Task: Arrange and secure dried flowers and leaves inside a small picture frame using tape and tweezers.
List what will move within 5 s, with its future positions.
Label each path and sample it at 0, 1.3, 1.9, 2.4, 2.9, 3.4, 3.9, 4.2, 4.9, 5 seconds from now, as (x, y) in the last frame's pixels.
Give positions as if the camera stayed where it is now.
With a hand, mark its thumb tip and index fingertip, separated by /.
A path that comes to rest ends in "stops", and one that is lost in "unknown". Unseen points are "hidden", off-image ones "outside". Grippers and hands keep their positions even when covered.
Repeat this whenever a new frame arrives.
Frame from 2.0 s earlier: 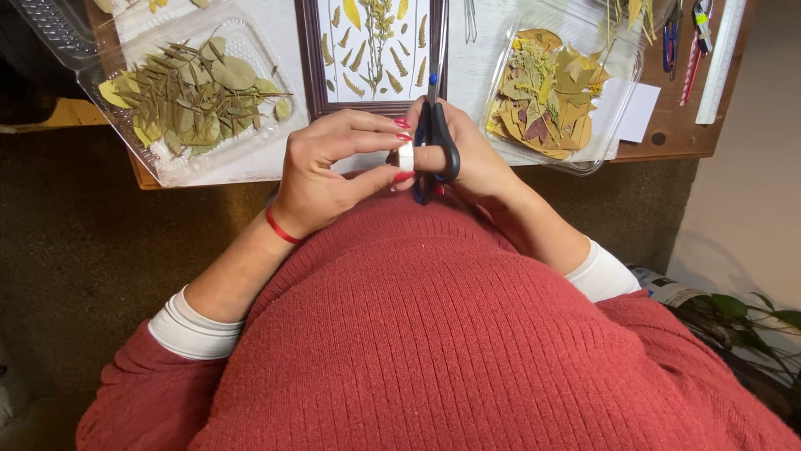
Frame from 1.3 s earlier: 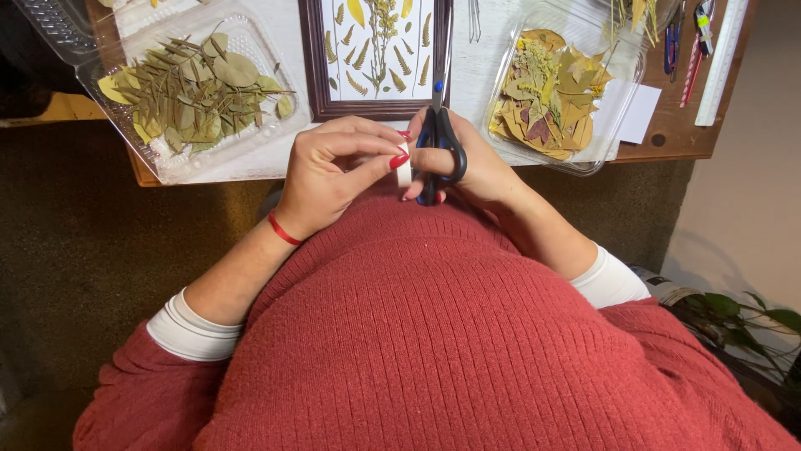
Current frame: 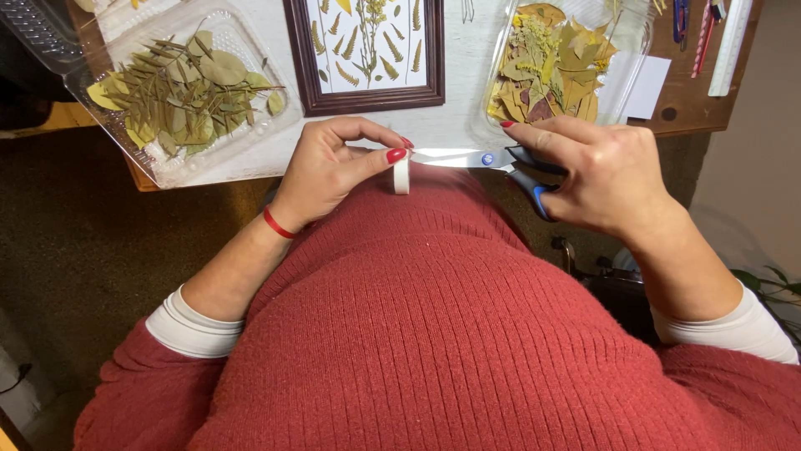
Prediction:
roll of white tape: (400, 173) (399, 176) (398, 177) (400, 177) (400, 178) (398, 178) (400, 173) (422, 135) outside outside
scissors with blue and black handles: (493, 159) (472, 158) (472, 161) (474, 159) (474, 159) (473, 159) (477, 156) (550, 89) (669, 68) (665, 48)
small piece of white tape: hidden hidden hidden hidden hidden hidden (403, 152) (472, 76) (614, 18) outside
left hand: (393, 154)/(401, 142) (390, 158)/(399, 144) (389, 159)/(399, 145) (391, 157)/(401, 145) (390, 156)/(400, 148) (388, 150)/(399, 144) (370, 128)/(397, 139) (416, 154)/(424, 116) outside outside
right hand: (523, 167)/(510, 128) (530, 180)/(489, 124) (531, 184)/(493, 125) (527, 174)/(498, 127) (526, 180)/(494, 124) (529, 188)/(491, 126) (521, 172)/(493, 123) (584, 87)/(594, 41) (687, 113)/(741, 46) (667, 101)/(726, 34)

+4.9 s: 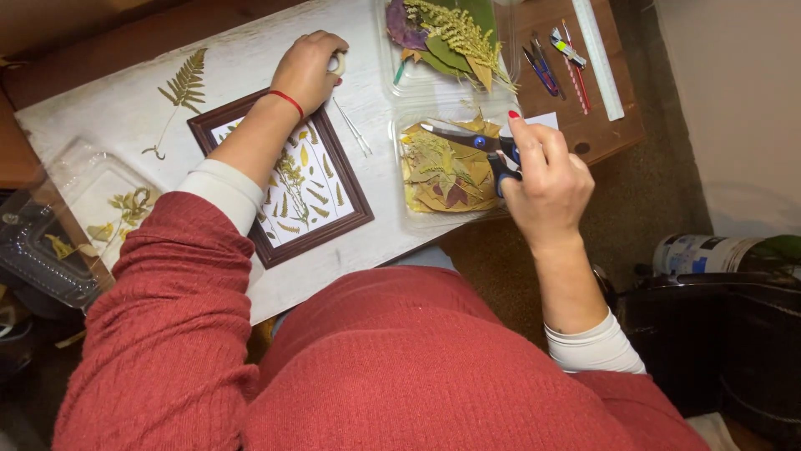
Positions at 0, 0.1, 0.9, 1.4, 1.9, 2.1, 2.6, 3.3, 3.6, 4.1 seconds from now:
scissors with blue and black handles: (483, 143) (476, 130) (274, 226) (207, 286) (206, 315) (210, 314) (209, 301) (213, 259) (217, 256) (229, 247)
small piece of white tape: (427, 127) (426, 105) (237, 195) (180, 228) (233, 241) (237, 235) (227, 225) (266, 216) (271, 212) (285, 204)
left hand: (336, 80)/(344, 48) (339, 83)/(346, 46) (298, 219)/(310, 196) (234, 266)/(263, 253) (250, 290)/(270, 268) (256, 291)/(273, 263) (252, 280)/(263, 262) (251, 252)/(235, 224) (242, 255)/(233, 222) (248, 248)/(244, 217)
right hand: (520, 164)/(514, 118) (503, 160)/(503, 112) (331, 257)/(307, 198) (324, 277)/(312, 269) (283, 242)/(272, 215) (252, 254)/(215, 208) (276, 247)/(275, 201) (283, 219)/(274, 208) (288, 214)/(280, 204) (300, 199)/(293, 199)

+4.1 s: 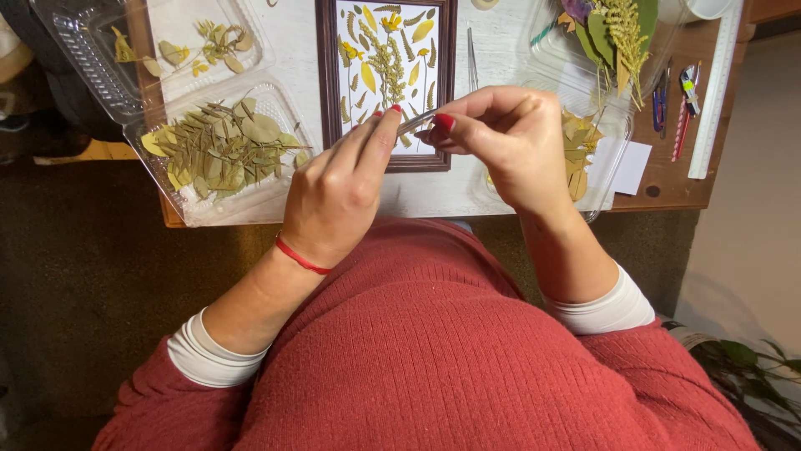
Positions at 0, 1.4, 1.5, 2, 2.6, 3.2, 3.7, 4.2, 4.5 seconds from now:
scissors with blue and black handles: (396, 133) outside outside outside hidden hidden hidden hidden hidden
small piece of white tape: (437, 114) (548, 160) (542, 147) (565, 136) (472, 186) (453, 184) (448, 172) (452, 155) (444, 173)
left hand: (373, 145)/(392, 108) outside outside (475, 55)/(486, 63) (453, 197)/(473, 187) (419, 184)/(449, 174) (422, 178)/(441, 166) (406, 162)/(434, 142) (414, 176)/(439, 171)
right hand: (453, 116)/(443, 112) (566, 166)/(554, 163) (558, 156)/(549, 152) (570, 133)/(591, 131) (482, 202)/(481, 184) (463, 180)/(499, 156) (463, 171)/(479, 156) (469, 155)/(490, 149) (483, 181)/(467, 174)

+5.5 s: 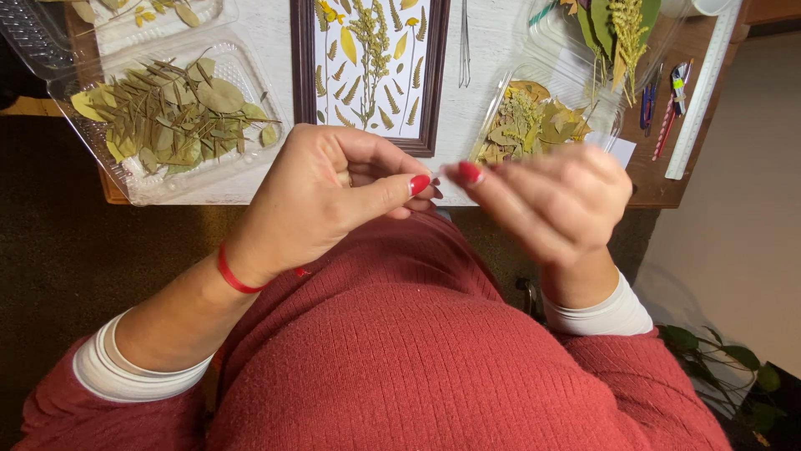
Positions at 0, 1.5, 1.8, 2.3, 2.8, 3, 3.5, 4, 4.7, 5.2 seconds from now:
small piece of white tape: (434, 177) (439, 137) (437, 136) (434, 135) (432, 135) (431, 136) (428, 133) (428, 132) (426, 131) (421, 133)
left hand: (414, 184)/(427, 177) (417, 156)/(431, 125) (414, 155)/(428, 124) (409, 154)/(426, 124) (410, 154)/(425, 127) (409, 157)/(424, 127) (406, 155)/(421, 124) (404, 153)/(418, 121) (407, 152)/(418, 119) (403, 152)/(413, 124)
right hand: (468, 178)/(461, 177) (456, 144)/(448, 136) (452, 144)/(446, 137) (452, 143)/(442, 135) (450, 142)/(442, 134) (449, 144)/(441, 136) (447, 140)/(439, 132) (445, 142)/(440, 135) (442, 141)/(436, 134) (441, 139)/(433, 134)

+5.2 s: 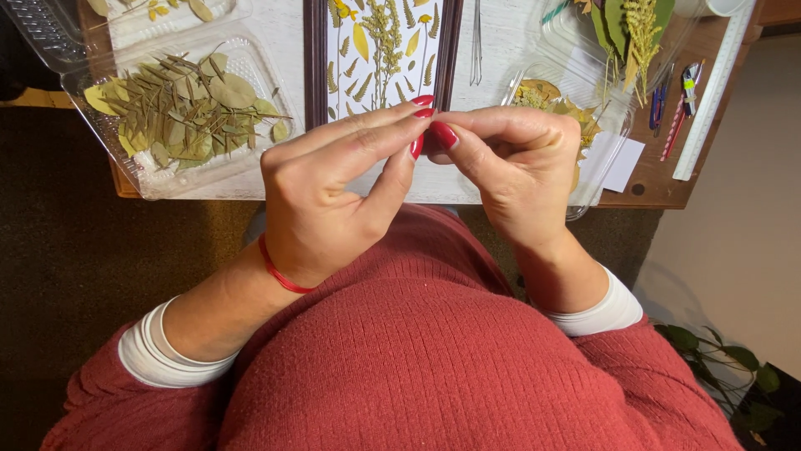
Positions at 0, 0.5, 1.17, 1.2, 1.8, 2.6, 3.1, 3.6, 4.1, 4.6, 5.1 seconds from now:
small piece of white tape: (429, 121) (426, 124) (423, 120) (422, 120) (350, 107) (311, 108) hidden hidden hidden hidden hidden
metal tweezers: (477, 40) (477, 40) (477, 40) (477, 40) (477, 40) (477, 40) (476, 23) (453, 79) (422, 73) (415, 72) (482, 29)
small dried fern leaf: hidden hidden hidden hidden (391, 119) (391, 119) (391, 119) (391, 119) (391, 119) (391, 119) (449, 43)
left hand: (410, 140)/(422, 110) (406, 136)/(419, 110) (400, 129)/(411, 107) (399, 128)/(411, 104) (318, 128)/(337, 104) (288, 149)/(303, 114) (288, 151)/(306, 120) (307, 166)/(330, 142) (308, 168)/(331, 144) (309, 167)/(334, 145) (311, 166)/(339, 144)
right hand: (448, 129)/(440, 124) (448, 128)/(439, 122) (442, 122)/(437, 115) (441, 121)/(436, 114) outside (477, 35)/(481, 24) (474, 26)/(479, 21) (438, 74)/(435, 60) (405, 76)/(409, 56) (400, 77)/(399, 58) (477, 14)/(483, 12)

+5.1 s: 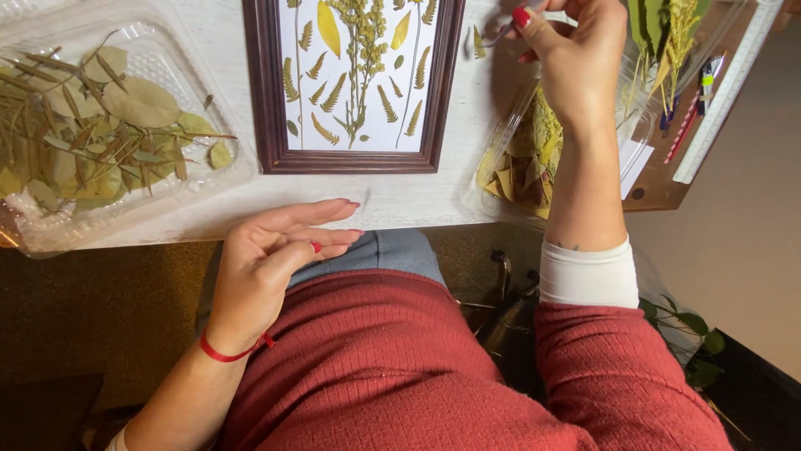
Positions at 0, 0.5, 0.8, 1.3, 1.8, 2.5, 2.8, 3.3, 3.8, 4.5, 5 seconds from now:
small piece of white tape: hidden hidden hidden (363, 197) (383, 199) (383, 207) (394, 197) (388, 136) stops
metal tweezers: (519, 19) (519, 9) (523, 12) (527, 37) (451, 130) (458, 148) (464, 139) (415, 71) (403, 74) (398, 75) (396, 76)
left hand: (307, 244)/(343, 210) (310, 241)/(347, 207) (311, 243)/(347, 209) (321, 242)/(358, 206) (333, 248)/(376, 211) (333, 251)/(375, 210) (331, 241)/(368, 198) (355, 208)/(353, 180) (373, 193)/(370, 164) (381, 192)/(375, 157) (388, 199)/(376, 154)
right hand: (524, 10)/(533, 10) (520, 10)/outside (531, 15)/(543, 7) (533, 40)/(542, 27) (442, 154)/(443, 119) (437, 171)/(463, 171) (445, 161)/(466, 161) (408, 95)/(416, 83) (398, 98)/(397, 79) stops

